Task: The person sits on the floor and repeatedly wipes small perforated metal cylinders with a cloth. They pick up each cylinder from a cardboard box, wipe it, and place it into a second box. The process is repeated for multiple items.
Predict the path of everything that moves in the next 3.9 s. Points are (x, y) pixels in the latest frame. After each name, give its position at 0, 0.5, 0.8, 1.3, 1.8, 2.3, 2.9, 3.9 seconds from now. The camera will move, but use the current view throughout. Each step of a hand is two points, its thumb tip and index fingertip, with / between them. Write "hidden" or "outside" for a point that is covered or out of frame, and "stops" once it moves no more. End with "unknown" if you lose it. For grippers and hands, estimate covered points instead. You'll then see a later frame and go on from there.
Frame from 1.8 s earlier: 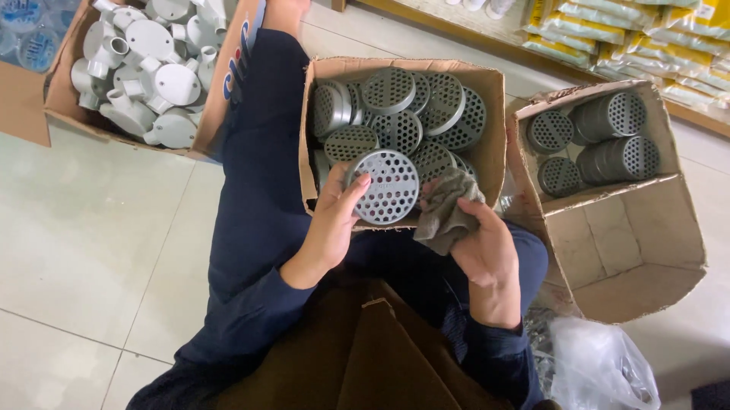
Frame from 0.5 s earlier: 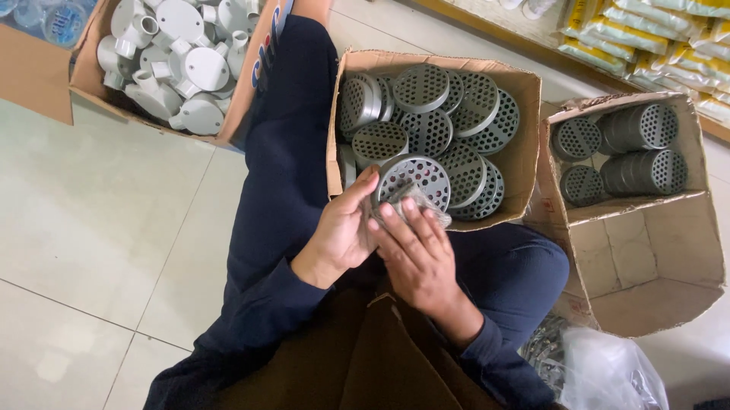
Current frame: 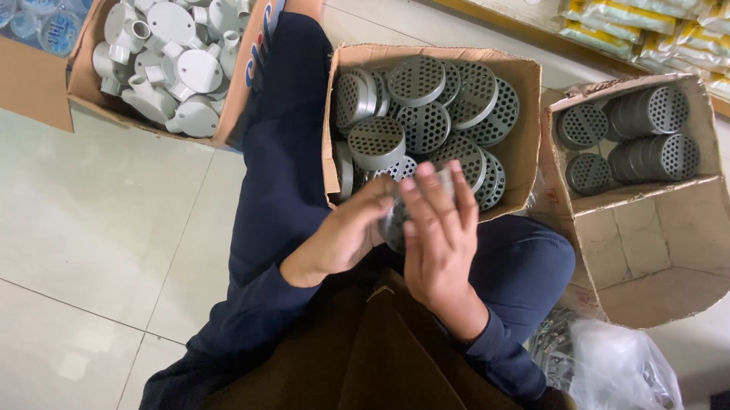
gray wiping cloth: (433, 194) (455, 197) (420, 210) (425, 215) (429, 219) (387, 198) (414, 236) (382, 204)
gray perforated round drain cover: (408, 214) (430, 211) (413, 220) (415, 226) (418, 203) (424, 204) (415, 175) (393, 197)
left hand: (388, 207)/(412, 206) (410, 232)/(403, 243) (414, 235)/(420, 243) (422, 241)/(418, 233) (403, 223)/(411, 217) (416, 245)/(414, 231) (409, 210)/(407, 206) (365, 175)/(404, 156)
right hand: (409, 222)/(403, 183) (463, 213)/(464, 164) (419, 250)/(405, 202) (455, 220)/(434, 189) (455, 187)/(423, 168) (443, 184)/(426, 204) (425, 192)/(415, 184) (387, 228)/(366, 208)

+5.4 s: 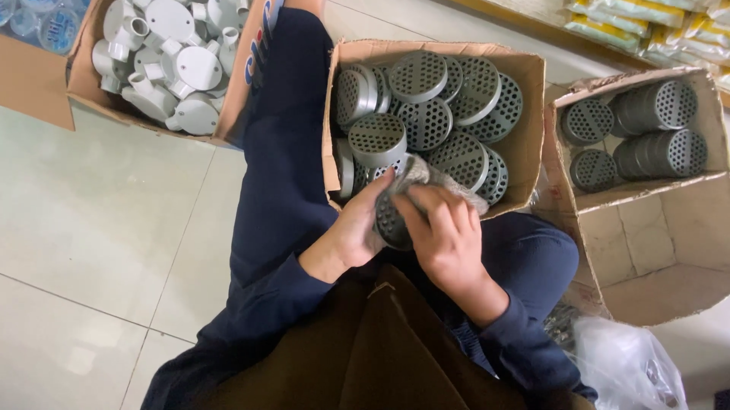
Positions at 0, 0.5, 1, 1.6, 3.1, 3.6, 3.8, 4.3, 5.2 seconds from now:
gray wiping cloth: (431, 182) (437, 223) (442, 208) (426, 223) (581, 143) (498, 236) (455, 224) (393, 206) (404, 227)
gray perforated round drain cover: (396, 214) (407, 195) (420, 197) (409, 196) (452, 186) stops
gray perforated round drain cover: (589, 122) (589, 122) (589, 122) (589, 122) (590, 117) (472, 183) (428, 185) (411, 192) (410, 199)
left hand: (392, 170)/(422, 180) (397, 177)/(411, 166) (424, 205)/(426, 185) (393, 188)/(401, 181) (447, 208)/(441, 184) (435, 182)/(446, 175) (415, 182)/(412, 180) (387, 175)/(407, 182) (370, 178)/(388, 178)
right hand: (403, 203)/(401, 202) (436, 217)/(435, 195) (443, 192)/(449, 169) (429, 206)/(440, 188) (594, 122)/(604, 134) (484, 201)/(495, 185) (468, 192)/(464, 182) (390, 232)/(387, 190) (398, 260)/(382, 244)

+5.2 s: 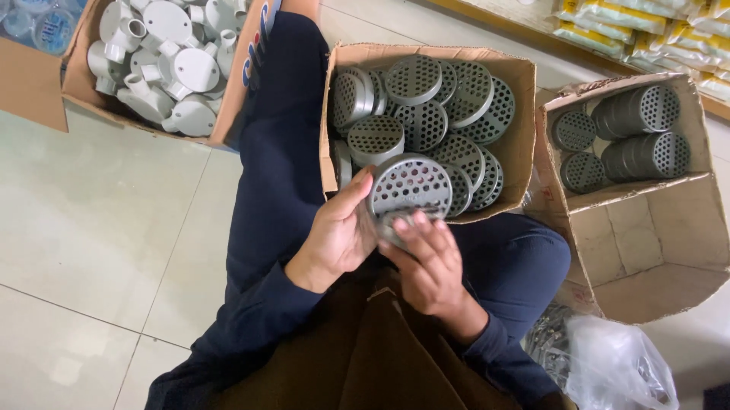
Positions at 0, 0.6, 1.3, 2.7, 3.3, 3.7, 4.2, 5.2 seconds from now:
gray wiping cloth: (404, 223) (443, 188) (455, 224) (442, 242) (453, 216) (446, 201) (412, 193) (415, 190)
gray perforated round drain cover: (411, 194) (436, 219) (450, 222) (436, 183) (415, 198) (396, 190) (397, 197) (406, 207)
left hand: (371, 173)/(389, 174) (416, 234)/(415, 232) (422, 242)/(423, 250) (413, 213)/(413, 216) (416, 219)/(400, 152) (359, 158)/(403, 147) (377, 158)/(418, 156) (394, 157)/(424, 169)
right hand: (398, 256)/(382, 240) (463, 214)/(436, 175) (479, 218)/(450, 186) (478, 193)/(435, 186) (436, 202)/(443, 192) (435, 211)/(448, 187) (423, 219)/(404, 204) (428, 210)/(409, 198)

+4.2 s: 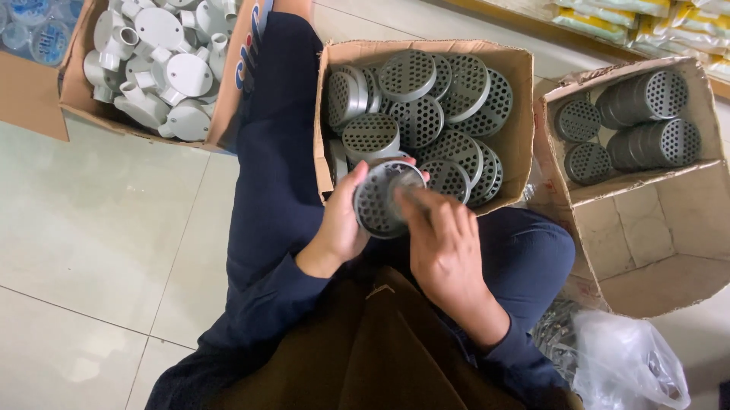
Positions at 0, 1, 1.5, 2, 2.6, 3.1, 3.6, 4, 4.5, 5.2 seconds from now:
gray wiping cloth: (403, 194) (405, 191) (405, 184) (397, 238) (411, 197) (420, 193) (407, 235) (414, 253) (446, 204) (432, 207)
gray perforated round drain cover: (388, 198) (398, 208) (396, 206) (399, 193) (393, 201) (395, 203) (401, 213) (378, 149) (372, 114) (372, 114)
left hand: (366, 159)/(409, 155) (384, 157)/(415, 168) (383, 175)/(410, 165) (388, 187)/(410, 161) (400, 200)/(409, 190) (412, 216)/(399, 192) (383, 228)/(386, 203) (355, 162)/(351, 148) (448, 204)/(435, 196) (444, 197)/(443, 185)
right hand: (415, 219)/(396, 204) (418, 210)/(399, 198) (423, 200)/(406, 187) (410, 238)/(387, 221) (412, 206)/(412, 178) (421, 201)/(428, 181) (413, 222)/(412, 230) (420, 241)/(405, 243) (462, 210)/(460, 186) (428, 211)/(435, 182)

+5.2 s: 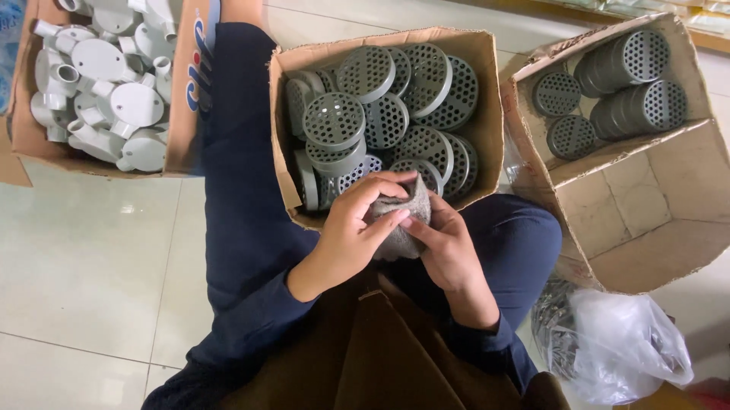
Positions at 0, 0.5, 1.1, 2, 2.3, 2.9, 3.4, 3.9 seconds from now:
gray wiping cloth: (400, 216) (589, 129) (563, 116) (453, 226) (454, 198) (330, 227) (421, 229) (337, 235)
gray perforated round drain cover: (557, 95) (557, 95) (557, 90) (403, 210) (361, 216) (360, 208) (366, 214) (366, 207)
left hand: (407, 208)/(404, 196) (351, 170)/(353, 162) (329, 158)/(333, 157) (363, 201)/(375, 196) (315, 198)/(334, 200) (300, 198)/(333, 202) (306, 199)/(352, 199) (301, 211)/(356, 194)
right hand: (400, 219)/(405, 187) (595, 107)/(594, 96) (571, 91)/(581, 104) (435, 209)/(440, 187) (458, 193)/(471, 165) (328, 278)/(316, 235) (415, 243)/(407, 210) (344, 270)/(336, 229)

